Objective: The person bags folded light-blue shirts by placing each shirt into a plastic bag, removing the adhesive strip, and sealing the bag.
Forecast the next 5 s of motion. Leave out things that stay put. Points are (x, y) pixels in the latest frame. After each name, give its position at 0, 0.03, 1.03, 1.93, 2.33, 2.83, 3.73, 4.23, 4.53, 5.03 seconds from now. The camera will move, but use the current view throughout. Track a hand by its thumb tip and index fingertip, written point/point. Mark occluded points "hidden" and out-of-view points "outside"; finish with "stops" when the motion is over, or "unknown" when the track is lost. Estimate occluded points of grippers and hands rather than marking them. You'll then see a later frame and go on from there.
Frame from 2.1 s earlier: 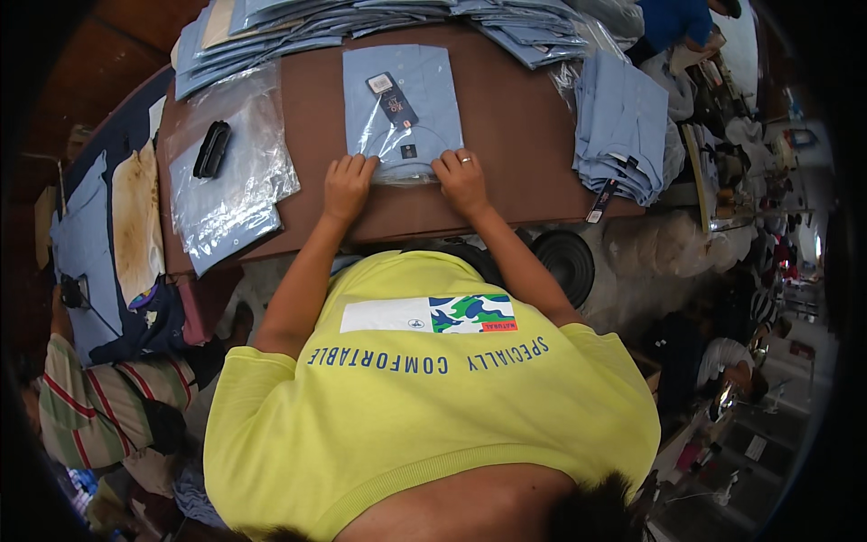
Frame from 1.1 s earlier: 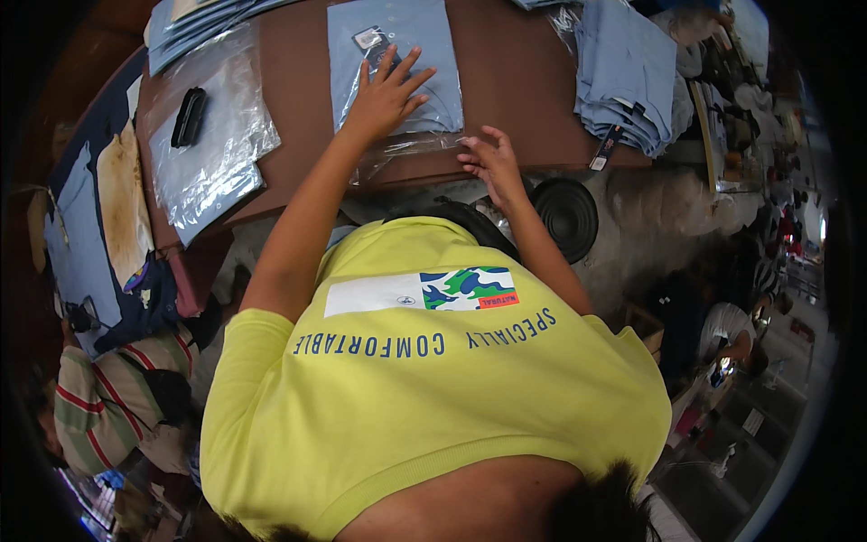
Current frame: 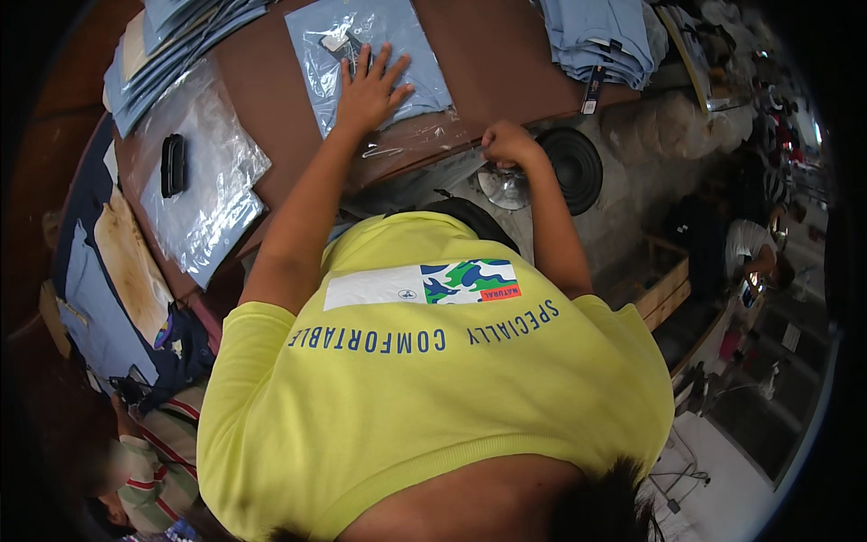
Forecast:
light-blue shirt in clear plastic bag: (367, 60) (366, 60) (370, 74) (370, 50) (365, 51) (367, 61) (363, 77) (363, 86) (362, 75) (363, 69)
left hand: (409, 87)/(405, 58) (408, 87)/(403, 58) (364, 181)/(366, 169) (367, 131)/(359, 111) (333, 119)/(371, 121) (369, 178)/(359, 162) (319, 206)/(337, 164) (320, 173)/(318, 164) (309, 119)/(305, 122) (314, 95)/(300, 106)
right hand: (474, 158)/(481, 151) (474, 154)/(482, 146) (429, 116)/(420, 89) (416, 77)/(420, 70) (361, 136)/(357, 105) (380, 107)/(351, 95) (475, 156)/(437, 140) (441, 136)/(439, 134) (439, 91)/(434, 96) (429, 70)/(435, 78)

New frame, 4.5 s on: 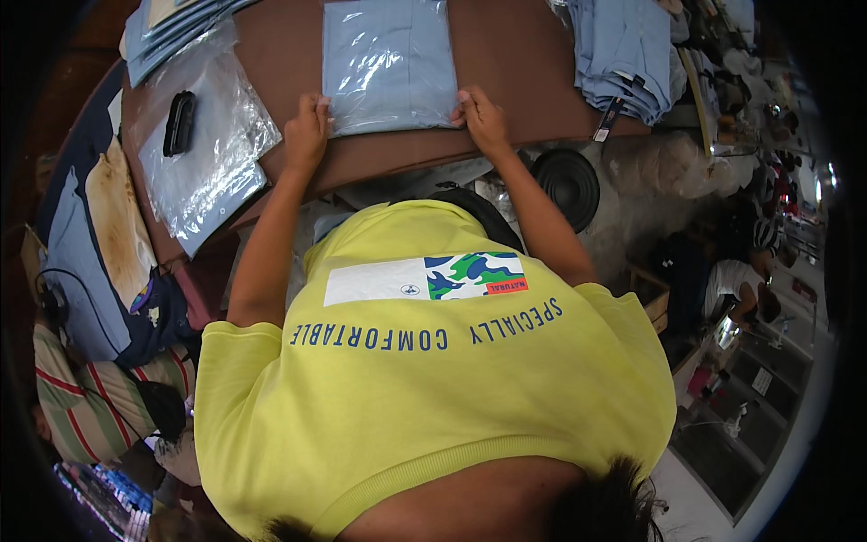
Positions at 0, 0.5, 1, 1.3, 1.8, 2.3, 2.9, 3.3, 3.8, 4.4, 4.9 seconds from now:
light-blue shirt in clear plastic bag: (389, 65) (390, 59) (390, 53) (391, 52) (389, 109) (391, 108) (407, 77) (402, 70) (401, 72) (468, 46) outside
left hand: (328, 100)/(322, 103) (336, 76)/(319, 86) (336, 79)/(330, 67) (335, 77)/(345, 56) (341, 154)/(340, 120) (327, 165)/(338, 138) (372, 56)/(355, 34) (406, 69)/(399, 41) (401, 69)/(394, 41) (384, 38)/(362, 20) (411, 81)/(405, 61)
right hand: (462, 94)/(456, 98) (455, 72)/(458, 80) (449, 72)/(456, 76) (462, 66)/(453, 47) (478, 152)/(445, 120) (456, 112)/(456, 111) (441, 39)/(450, 28) (411, 61)/(414, 34) (408, 59)/(412, 33) (500, 55)/(509, 32) outside

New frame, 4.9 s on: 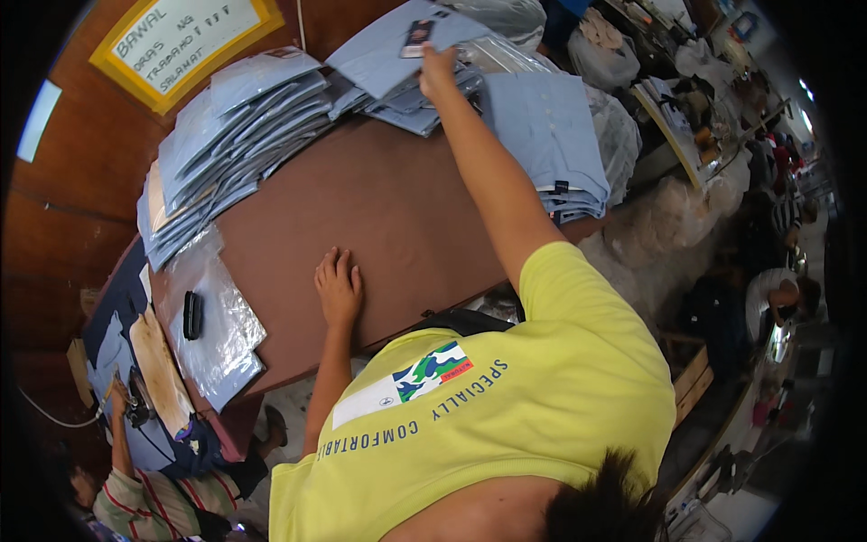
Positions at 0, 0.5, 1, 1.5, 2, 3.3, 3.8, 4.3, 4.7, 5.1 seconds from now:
light-blue shirt in clear plastic bag: (404, 43) (380, 69) stops
folded light-blue shirt with hang tag: (542, 135) (542, 135) (534, 138) (526, 137) (343, 270) (346, 267) (346, 265) (351, 255) stops
left hand: (356, 268)/(346, 251) (453, 193)/(445, 177) (503, 165)/(493, 167) (487, 160)/(482, 158) (325, 316)/(324, 312) (323, 282)/(323, 278) (316, 285)/(311, 278) (318, 276)/(309, 269) (309, 267)/(301, 262) (310, 262)/(299, 259)
right hand: (424, 47)/(446, 43) (577, 156)/(594, 144) (573, 166)/(579, 165) (558, 164)/(560, 156) (388, 284)/(388, 271) (408, 341)/(393, 323) (396, 259)/(407, 237) (396, 245)/(402, 235) (384, 227)/(392, 215) (350, 222)/(343, 197)

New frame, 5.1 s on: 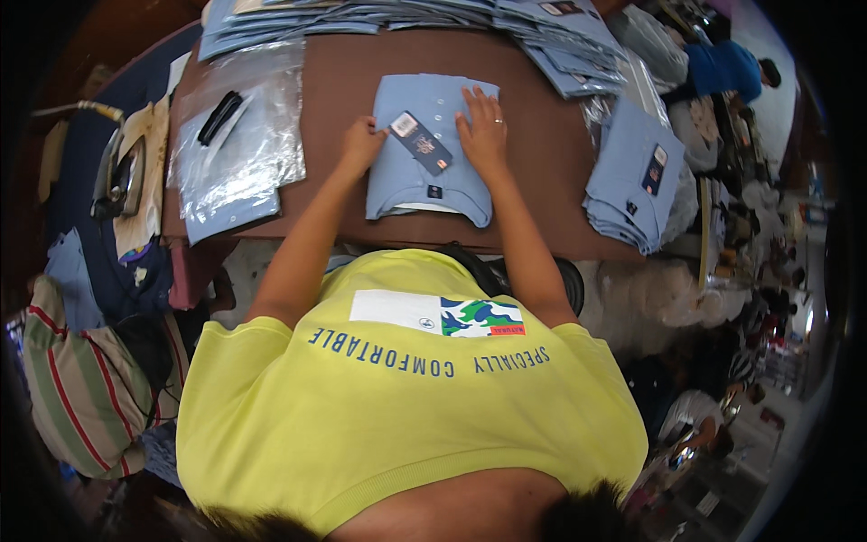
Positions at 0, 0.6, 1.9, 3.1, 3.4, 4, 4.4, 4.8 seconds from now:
clear plastic bag: (241, 133) (246, 132) (360, 102) (432, 130) (430, 131) (433, 133) (435, 135) (446, 141)
left hand: (387, 130)/(374, 122) (221, 134)/(209, 129) (264, 133)/(256, 127) (458, 124)/(472, 113) (459, 125)/(472, 113) unknown
right hand: (460, 119)/(470, 94) (407, 94)/(407, 80) (399, 94)/(423, 58) (488, 142)/(487, 125) (481, 145)/(484, 128) (483, 136)/(486, 127) (493, 144)/(493, 142) (495, 201)/(494, 201)

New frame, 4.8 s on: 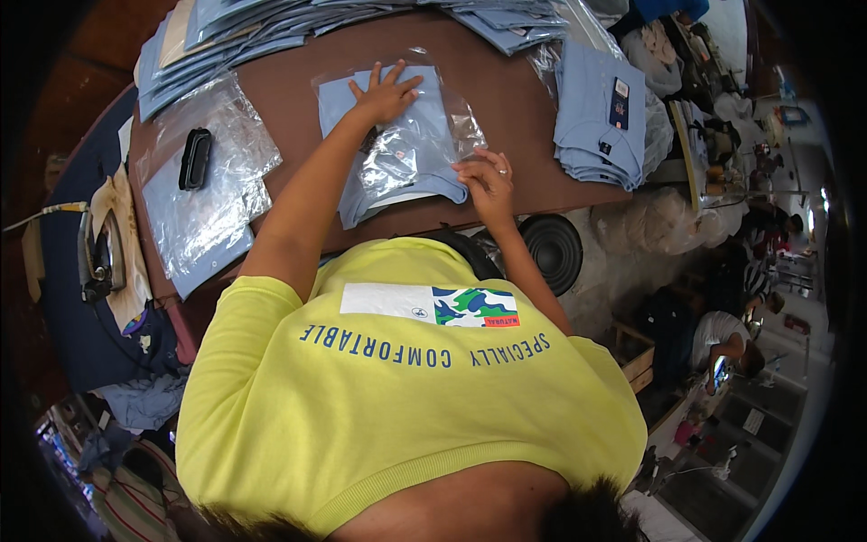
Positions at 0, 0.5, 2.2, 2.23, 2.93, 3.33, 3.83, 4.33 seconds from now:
clear plastic bag: (400, 129) (405, 130) (416, 56) (414, 55) (366, 35) (381, 25) (380, 48) (376, 46)
left hand: (415, 95)/(417, 80) (417, 97)/(416, 77) (408, 56)/outside (402, 58)/outside (329, 63)/(331, 9) (336, 82)/(320, 45) (334, 88)/(330, 55) (348, 88)/(334, 53)
right hand: (461, 175)/(461, 176) (472, 206)/(475, 204) (505, 88)/(491, 84) (501, 90)/(470, 94) (433, 31)/(439, 6) (427, 30)/outside (422, 30)/(430, 9) (422, 48)/(441, 54)

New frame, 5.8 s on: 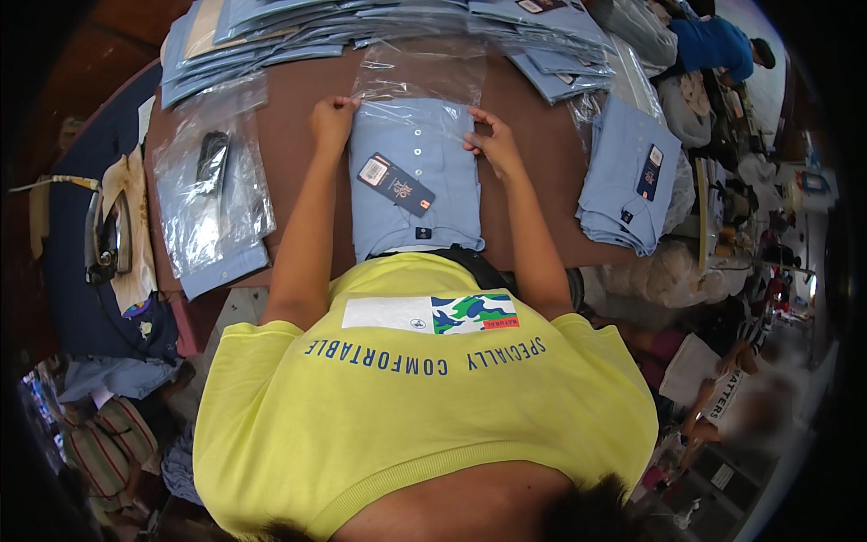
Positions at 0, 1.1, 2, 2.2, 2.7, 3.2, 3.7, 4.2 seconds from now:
left hand: (357, 102)/(351, 105) (365, 135)/(352, 123) (356, 142)/(345, 128) (350, 148)/(340, 134) (351, 173)/(361, 155) (350, 149)/(349, 148) (352, 156)/(353, 154) (347, 143)/(349, 146)
right hand: (467, 136)/(470, 111) (477, 114)/(471, 102) (478, 147)/(480, 139) (474, 155)/(476, 146) (475, 158)/(481, 149) (395, 216)/(384, 189) (461, 175)/(463, 152) (458, 161)/(453, 148)

